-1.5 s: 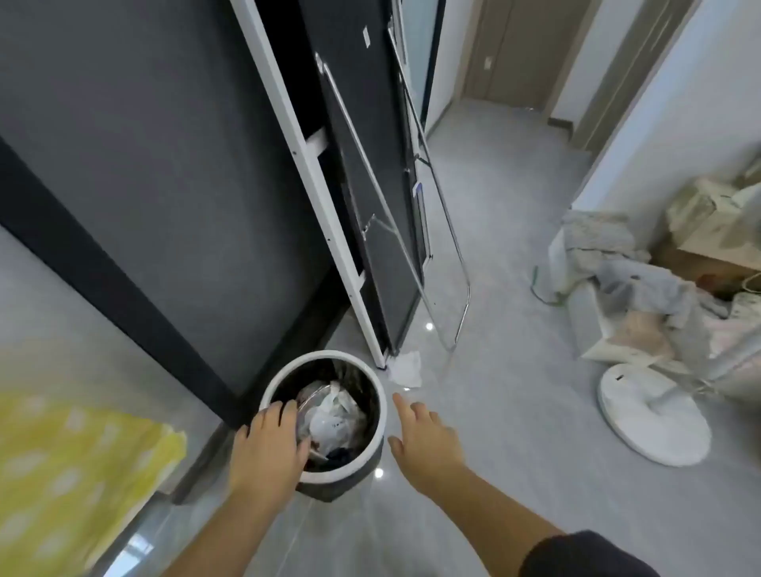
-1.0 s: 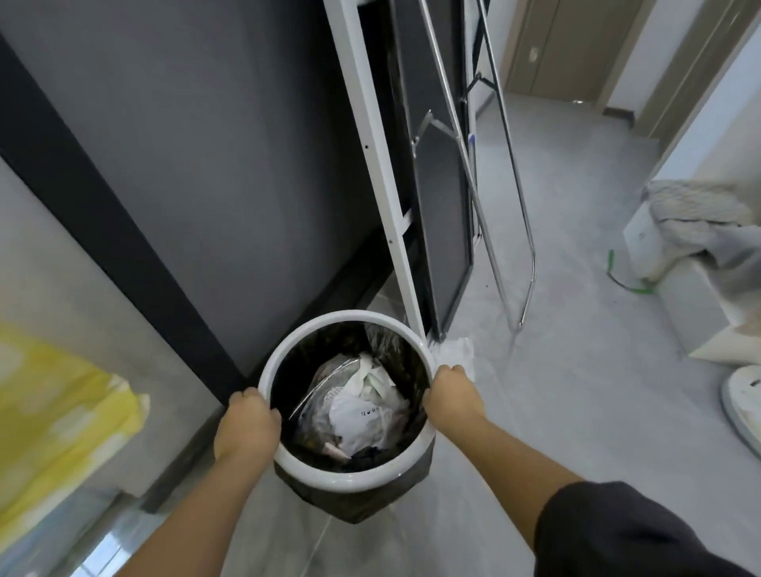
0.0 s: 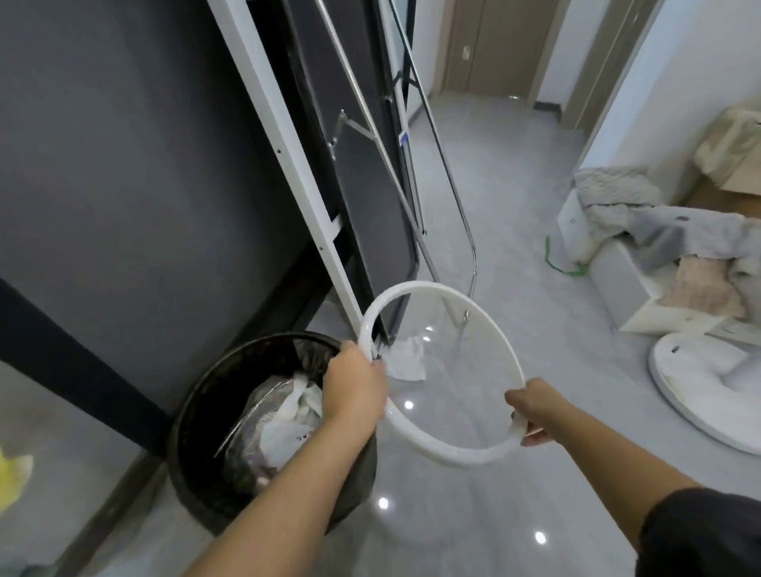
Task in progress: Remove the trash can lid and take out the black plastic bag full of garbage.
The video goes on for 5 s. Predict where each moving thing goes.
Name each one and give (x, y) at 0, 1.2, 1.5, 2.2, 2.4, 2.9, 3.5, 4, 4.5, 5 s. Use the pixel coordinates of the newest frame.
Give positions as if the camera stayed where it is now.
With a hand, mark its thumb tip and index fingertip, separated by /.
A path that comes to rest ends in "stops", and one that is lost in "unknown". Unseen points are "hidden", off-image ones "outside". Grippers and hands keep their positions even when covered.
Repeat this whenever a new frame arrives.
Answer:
white plastic ring lid: (442, 372) (451, 452) stops
black plastic garbage bag: (271, 431) (271, 431) (281, 436) (278, 446) (284, 438) (288, 435) (282, 433) (286, 450) (283, 445) (281, 438)
left hand: (367, 359)/(358, 357) (376, 528)/(375, 504) (323, 549)/(322, 520) (218, 493)/(215, 491) (160, 476)/(161, 495) (184, 485)/(191, 487) (158, 453)/(180, 488) (169, 485)/(179, 507) (121, 423)/(133, 436) (161, 421)/(165, 435)
right hand: (515, 401)/(518, 403) (413, 458)/(411, 449) (371, 458)/(358, 466) (382, 418)/(381, 421) (395, 390)/(395, 405) (384, 410)/(376, 413) (381, 357)/(380, 379) (392, 373)/(387, 384) (387, 351)/(380, 361) (357, 334)/(352, 345)

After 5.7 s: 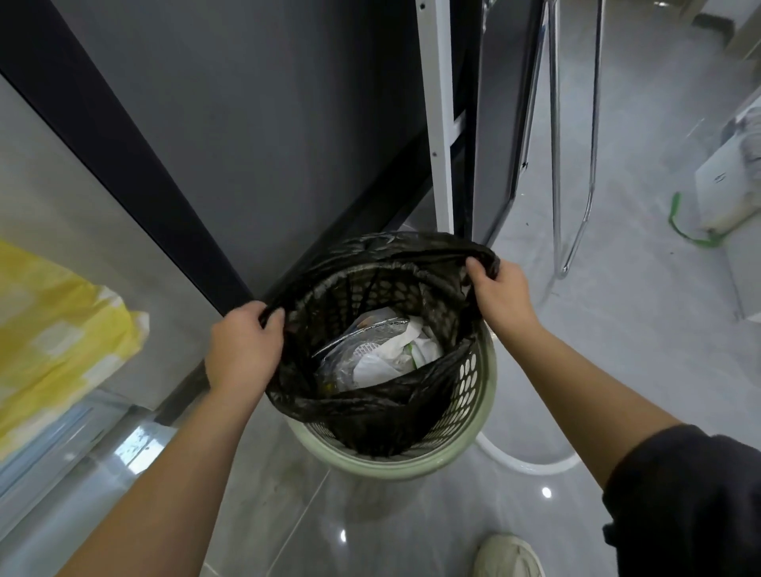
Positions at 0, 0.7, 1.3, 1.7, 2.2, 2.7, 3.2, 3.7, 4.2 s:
black plastic garbage bag: (376, 347) (384, 360) (401, 374) (392, 373) (377, 376) (380, 363) (422, 303) (613, 299) outside
left hand: (282, 301)/(274, 315) (214, 321)/(239, 314) (355, 435)/(353, 308) (345, 346)/(346, 344) (293, 353)/(283, 357) (293, 369)/(290, 381) (260, 369)/(254, 381) (379, 220)/(386, 192) outside
right hand: (470, 259)/(461, 271) (532, 306)/(515, 294) (482, 300)/(505, 313) (407, 336)/(396, 286) (352, 348)/(346, 353) (393, 268)/(379, 284) (505, 94)/(471, 118) outside outside

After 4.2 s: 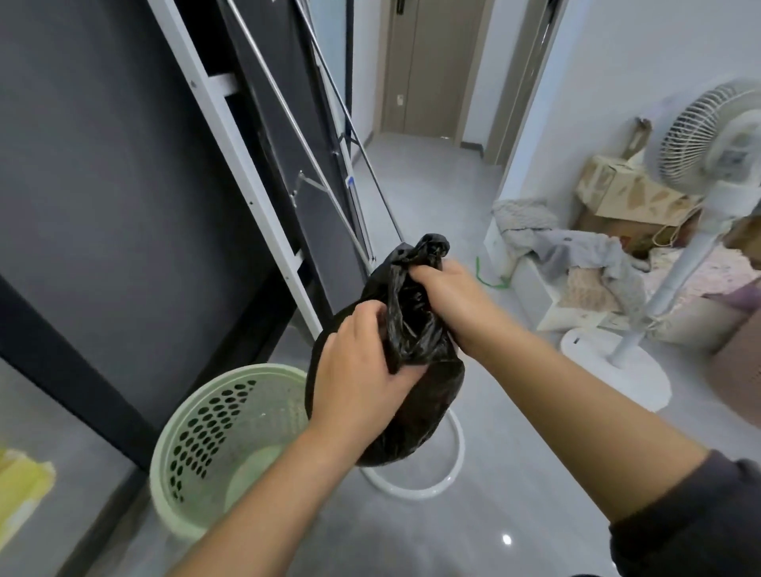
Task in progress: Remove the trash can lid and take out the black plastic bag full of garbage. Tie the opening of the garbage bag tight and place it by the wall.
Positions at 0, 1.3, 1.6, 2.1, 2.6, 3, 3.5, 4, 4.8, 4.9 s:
white plastic ring lid: (411, 446) (411, 446) (407, 440) (408, 438) (414, 385) (364, 344) (281, 407) (238, 453) (242, 433) (236, 434)
black plastic garbage bag: (398, 363) (461, 436) (461, 439) (458, 441) (451, 431) (446, 439) (404, 443) (368, 474) (351, 483) (356, 482)
left hand: (434, 348)/(396, 315) (380, 443)/(379, 447) (371, 460)/(356, 466) (376, 453)/(361, 454) (397, 383)/(389, 377) (341, 349)/(330, 343) (206, 425)/(203, 427) (147, 488)/(143, 503) (170, 451)/(154, 450) (216, 434)/(208, 415)
right hand: (408, 269)/(395, 281) (476, 404)/(479, 409) (462, 408)/(470, 414) (459, 416)/(469, 424) (473, 386)/(484, 395) (454, 373)/(465, 381) (413, 379)/(418, 388) (364, 407)/(374, 420) (328, 422)/(346, 433) (346, 419)/(364, 431)

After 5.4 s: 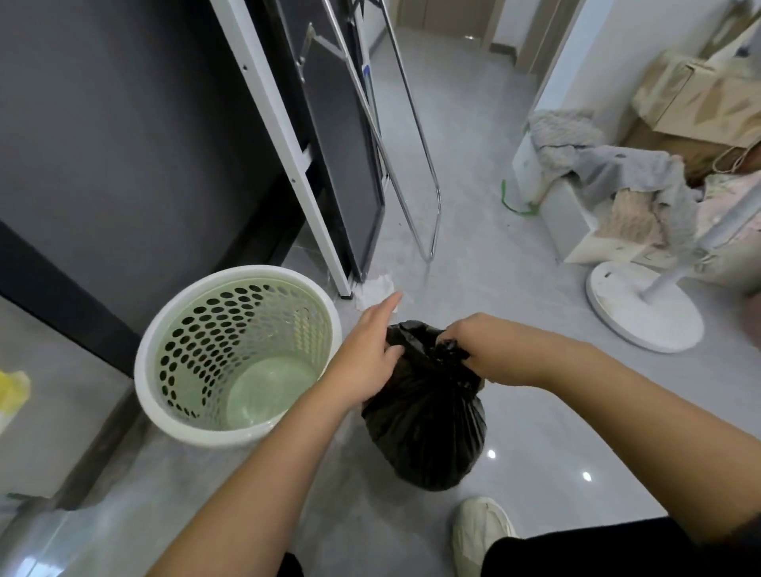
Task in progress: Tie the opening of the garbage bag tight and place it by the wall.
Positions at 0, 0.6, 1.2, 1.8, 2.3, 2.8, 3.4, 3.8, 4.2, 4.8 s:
black plastic garbage bag: (426, 408) (423, 401) (403, 420) (458, 395) (422, 410) (442, 397) (434, 409) (425, 395) (397, 406) (418, 376)
left hand: (403, 345)/(406, 292) (394, 364)/(392, 367) (407, 346)/(421, 346) (409, 386)/(420, 372) (372, 361)/(366, 355) (402, 388)/(394, 380) (386, 347)/(382, 348) (391, 317)/(402, 317) (383, 317)/(389, 313) (392, 341)/(399, 352)
right hand: (463, 355)/(457, 367) (477, 338)/(438, 327) (433, 370)/(395, 337) (464, 344)/(448, 345) (484, 338)/(457, 346) (484, 330)/(459, 336) (469, 340)/(449, 350) (434, 351)/(409, 299) (415, 336)/(414, 336) (426, 328)/(421, 320)

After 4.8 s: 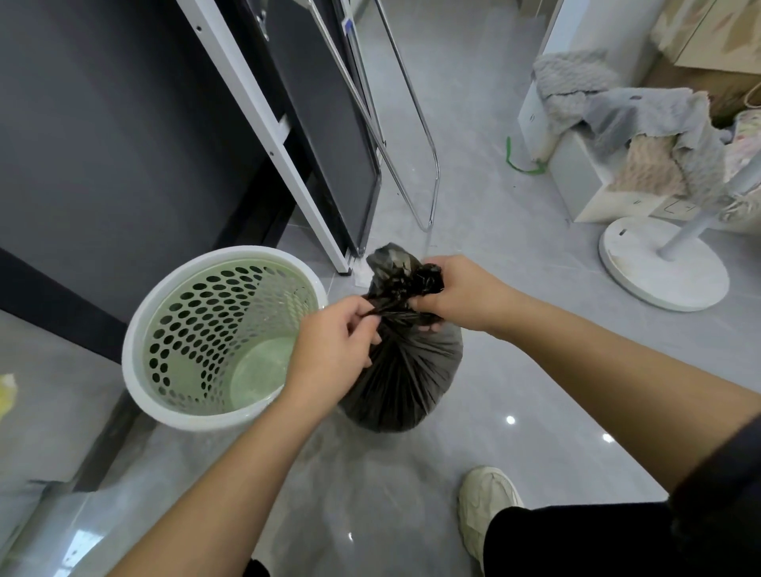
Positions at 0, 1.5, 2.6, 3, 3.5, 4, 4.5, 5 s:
black plastic garbage bag: (402, 351) (405, 368) (394, 390) (402, 368) (383, 382) (397, 349) (412, 360) (428, 372)
left hand: (374, 317)/(380, 327) (424, 323)/(420, 306) (382, 294)/(397, 305) (435, 338)/(422, 305) (377, 302)/(386, 303) (403, 268)/(408, 272) (373, 269)/(376, 265) (393, 301)/(383, 316)
right hand: (410, 301)/(403, 292) (403, 295)/(404, 298) (406, 326)/(404, 329) (425, 292)/(416, 306) (416, 330)/(413, 310) (356, 317)/(363, 299) (401, 297)/(420, 317) (397, 317)/(401, 335)

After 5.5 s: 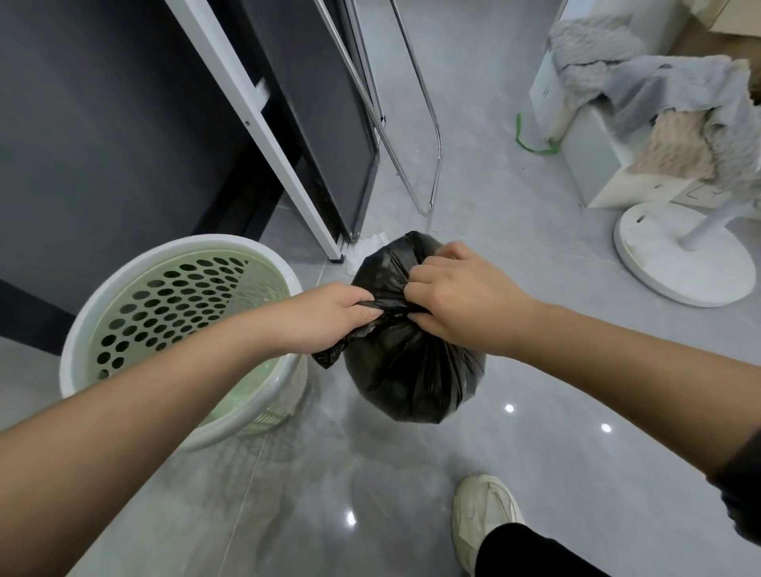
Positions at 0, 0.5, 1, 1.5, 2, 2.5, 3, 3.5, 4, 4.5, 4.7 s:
black plastic garbage bag: (414, 337) (426, 367) (430, 373) (411, 350) (432, 382) (412, 350) (407, 336) (425, 378) (416, 378) (411, 370) (430, 393)
left hand: (382, 307)/(372, 330) (381, 299)/(369, 319) (378, 293)/(369, 314) (380, 297)/(370, 317) (380, 291)/(368, 309) (373, 299)/(379, 316) (395, 344)/(389, 364) (378, 317)/(377, 337) (437, 285)/(439, 284) (424, 314)/(426, 312) (415, 320)/(419, 318)
right hand: (414, 314)/(429, 309) (401, 306)/(415, 287) (390, 306)/(413, 302) (392, 314)/(415, 312) (392, 303)/(408, 296) (399, 308)/(411, 307) (415, 300)/(405, 305) (428, 336)/(417, 352) (460, 344)/(458, 359) (438, 338)/(429, 344) (428, 347)/(416, 350)

